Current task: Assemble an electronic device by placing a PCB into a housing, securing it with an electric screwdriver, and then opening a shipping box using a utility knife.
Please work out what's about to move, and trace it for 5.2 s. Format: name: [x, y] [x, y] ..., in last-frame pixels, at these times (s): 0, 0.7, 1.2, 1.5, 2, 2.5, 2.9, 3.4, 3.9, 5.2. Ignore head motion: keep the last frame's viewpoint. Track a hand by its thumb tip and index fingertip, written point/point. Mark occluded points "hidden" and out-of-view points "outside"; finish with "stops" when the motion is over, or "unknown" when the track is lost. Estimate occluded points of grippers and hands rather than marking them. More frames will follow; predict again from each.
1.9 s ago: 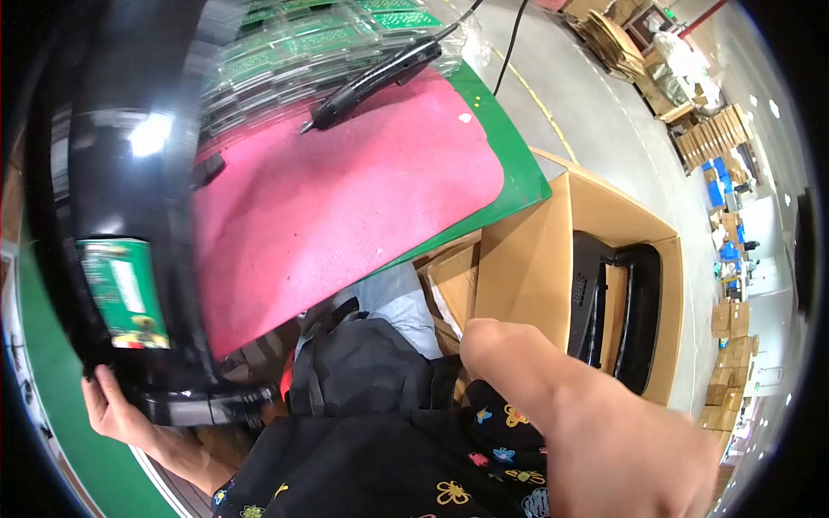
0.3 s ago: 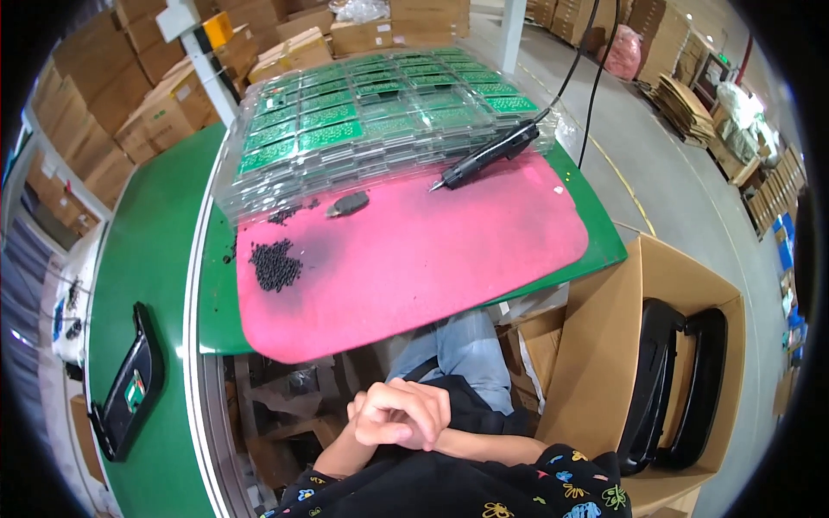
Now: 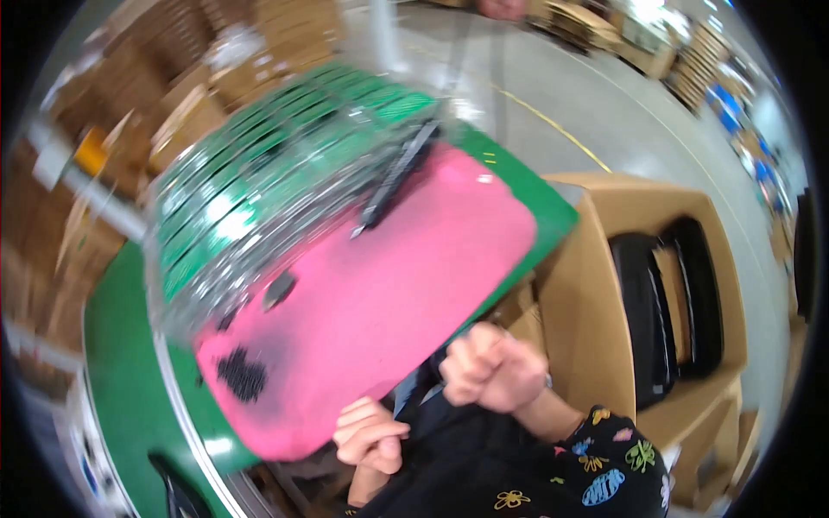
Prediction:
black plastic housing: [640, 317] [626, 314] [579, 242] [462, 296] [414, 293] [416, 298] [412, 305] stops
green circuit board: [408, 106] [408, 106] [408, 106] [408, 106] [390, 112] [396, 105] [311, 246] [368, 307] [411, 341] [384, 307]
left hand: [396, 436]/[404, 429] [367, 385]/[379, 385] [373, 404]/[381, 400] [355, 339]/[332, 299] [325, 298]/[311, 294] [323, 299]/[309, 295] [280, 307]/[298, 264] [350, 350]/[327, 291] [380, 375]/[369, 320] [362, 355]/[346, 304]
right hand: [501, 338]/[493, 368] [627, 309]/[649, 310] [599, 312]/[618, 314] [500, 341]/[516, 322] [403, 99]/[383, 88] [400, 84]/[391, 82] [335, 224]/[320, 215] [401, 285]/[382, 253] [454, 309]/[430, 291] [435, 300]/[407, 268]

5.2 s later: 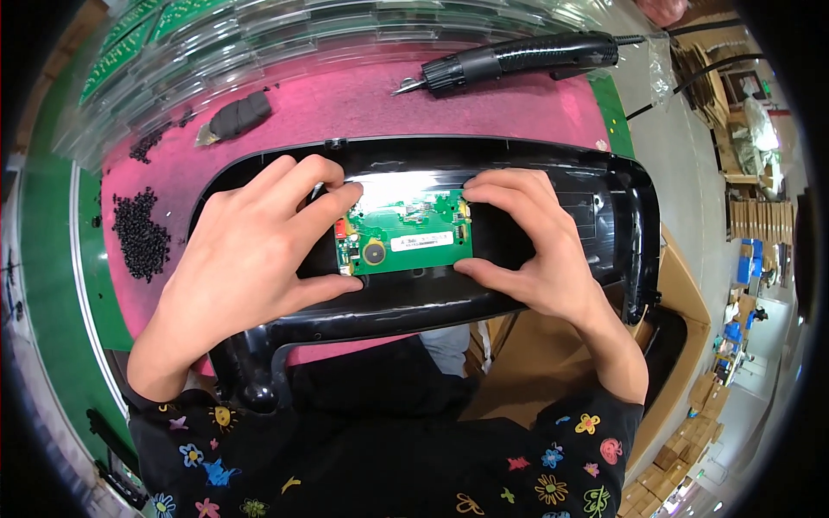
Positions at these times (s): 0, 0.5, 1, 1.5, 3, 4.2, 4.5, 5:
black electric screwdriver: [518, 62] [518, 62] [541, 63] [562, 43] [599, 393] [644, 147] [638, 167] [555, 401]
left hand: [332, 281]/[349, 194] [301, 212]/[287, 156] [162, 199]/[151, 168] [162, 155]/[167, 141] [343, 270]/[346, 225] [349, 262]/[341, 249] [350, 257]/[345, 243] [357, 251]/[354, 228]
right hand: [474, 259]/[475, 197] [505, 253]/[543, 127] [601, 47]/[611, 24] outside unknown

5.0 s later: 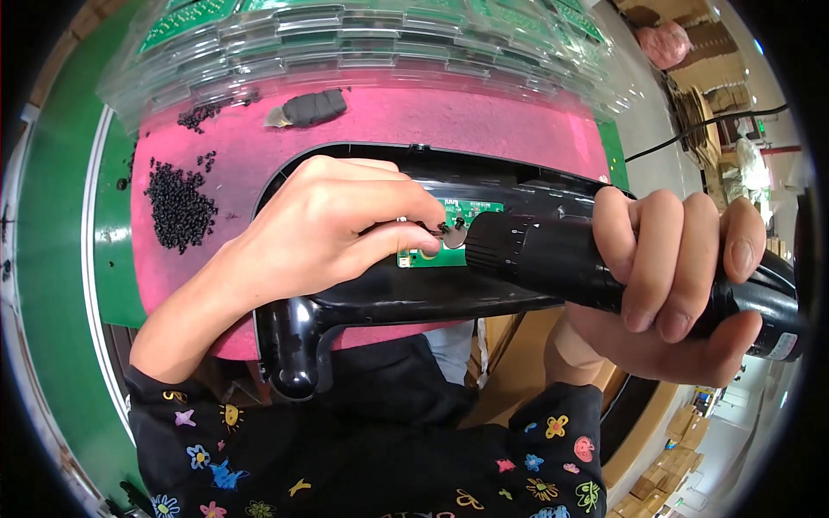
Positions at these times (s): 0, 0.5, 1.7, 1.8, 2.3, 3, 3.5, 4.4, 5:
black electric screwdriver: [622, 272] [609, 228] [542, 142] [544, 135] [610, 257] [573, 265] [537, 242] [600, 283] [607, 280]
left hand: [421, 238]/[424, 217] [401, 206]/[398, 189] [375, 213]/[366, 205] [383, 211]/[373, 202] [411, 233]/[408, 212] [367, 232]/[374, 210] [379, 241]/[386, 222] [406, 259]/[410, 234] [410, 244]/[423, 229]
right hand: [749, 350]/[749, 258] [703, 254]/[674, 168] [484, 173]/[473, 118] [476, 160]/[466, 120] [742, 325]/[715, 218] [593, 295]/[560, 203] [521, 334]/[492, 214] [718, 392]/[709, 270] [734, 377]/[732, 275]

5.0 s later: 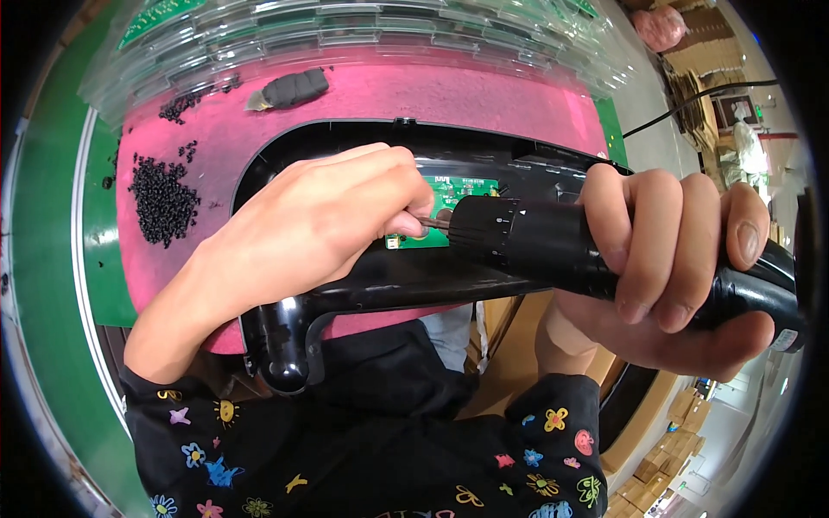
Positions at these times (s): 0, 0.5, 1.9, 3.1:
black plastic housing: [440, 220] [440, 220] [457, 210] [12, 260]
green circuit board: [443, 211] [443, 211] [443, 211] [13, 284]
black electric screwdriver: [615, 259] [654, 242] [643, 186] [585, 92]
left hand: [400, 224]/[412, 208] [395, 252]/[407, 202] [352, 161]/[367, 109] [45, 363]/[40, 343]
right hand: [755, 368]/[756, 252] [716, 291]/[684, 204] [582, 210]/[575, 171] [722, 438]/[763, 399]

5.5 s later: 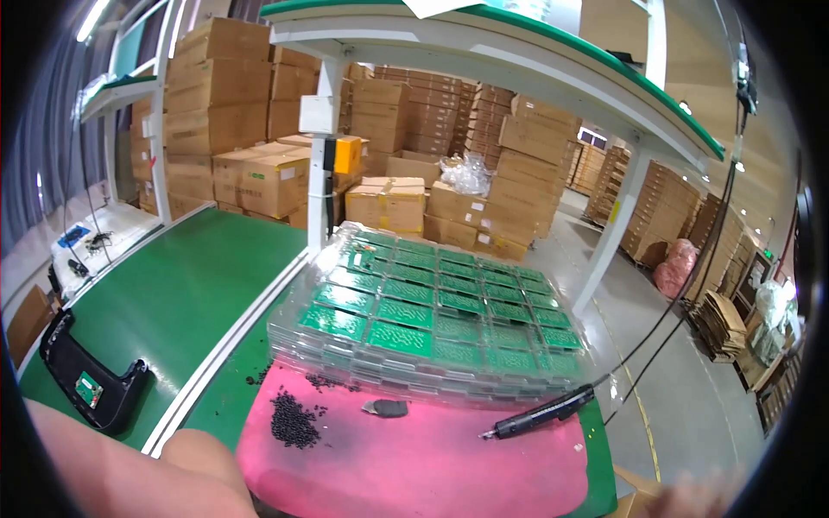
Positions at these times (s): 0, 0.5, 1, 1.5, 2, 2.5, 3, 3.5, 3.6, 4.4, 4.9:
black plastic housing: hidden hidden outside outside outside outside [471, 494] [465, 490] [464, 491] [458, 498] [458, 498]
green circuit board: [560, 338] [560, 338] [560, 338] [560, 338] [560, 338] [560, 338] [560, 338] [565, 348] [573, 345] [460, 461] [463, 508]
left hand: [109, 365]/[50, 299] [139, 457]/[62, 376] outside outside [439, 470]/[439, 461] [436, 470]/[440, 466] [422, 462]/[434, 448] [413, 447]/[425, 438] [417, 447]/[429, 437] [435, 484]/[472, 440] [419, 516]/[445, 482]
right hand: [646, 465]/[659, 471] outside unknown

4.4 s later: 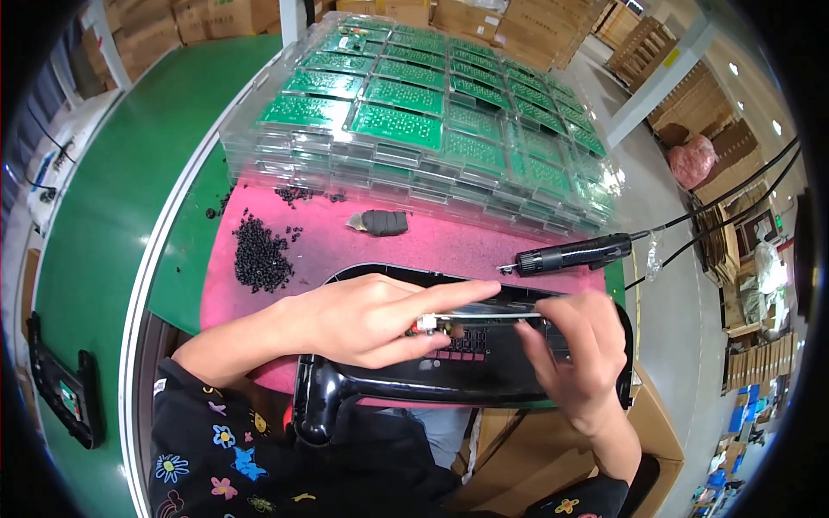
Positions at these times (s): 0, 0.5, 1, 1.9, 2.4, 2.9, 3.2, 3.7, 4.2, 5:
black electric screwdriver: [573, 255] [573, 255] [573, 255] [573, 255] [573, 255] [576, 257] [585, 238] [601, 266] [586, 355] [600, 347]
green circuit board: [479, 319] [476, 382] [462, 334] stops
left hand: [439, 344]/[493, 278] [418, 386]/[452, 337] [408, 358]/[429, 302] [406, 359]/[428, 303] [406, 363]/[428, 302] [295, 237]/[293, 213] [292, 229]/[296, 216] [373, 242]/[382, 233] [433, 290]/[442, 280] [424, 301]/[438, 296]
right hand: [534, 323]/[545, 298] [530, 385]/[525, 365] [494, 370]/[509, 317] [494, 368]/[506, 318] [495, 367]/[508, 312] [614, 262]/[626, 233] [616, 227]/[644, 212] [647, 240]/[629, 218] [664, 394]/[658, 334] [627, 369]/[630, 308]

